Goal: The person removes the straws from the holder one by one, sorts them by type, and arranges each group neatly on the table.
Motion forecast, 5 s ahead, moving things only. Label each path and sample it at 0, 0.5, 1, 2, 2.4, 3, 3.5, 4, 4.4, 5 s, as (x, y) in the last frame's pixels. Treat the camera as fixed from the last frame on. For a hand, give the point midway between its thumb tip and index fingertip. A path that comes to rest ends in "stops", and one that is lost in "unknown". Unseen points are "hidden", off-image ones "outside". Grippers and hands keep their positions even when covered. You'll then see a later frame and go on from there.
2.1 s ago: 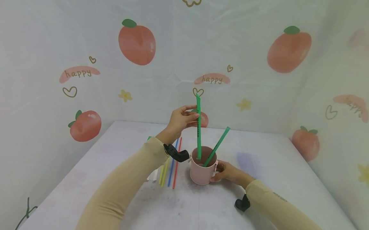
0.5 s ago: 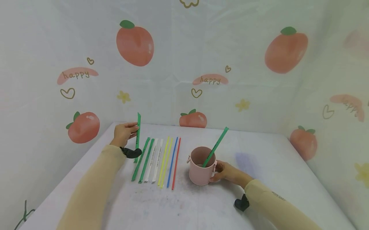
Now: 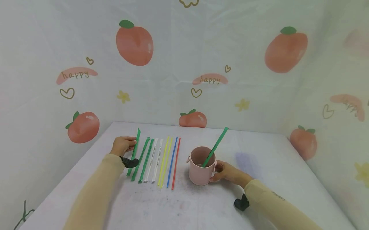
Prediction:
left hand: (133, 141) (135, 147) (135, 149) (135, 149) (135, 149) (135, 149) (138, 142) (167, 123) (190, 126) (210, 142)

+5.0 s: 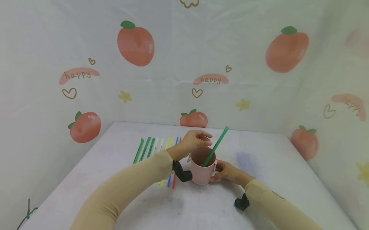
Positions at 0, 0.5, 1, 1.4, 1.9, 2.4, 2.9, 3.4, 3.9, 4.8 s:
green wrapped straw: (214, 149) (214, 149) (215, 149) (215, 149) (212, 143) (203, 129) (184, 113) (162, 115) (144, 130) (130, 156)
left hand: (210, 141) (213, 147) (214, 150) (214, 150) (211, 143) (203, 122) (183, 102) (158, 103) (140, 117) (129, 147)

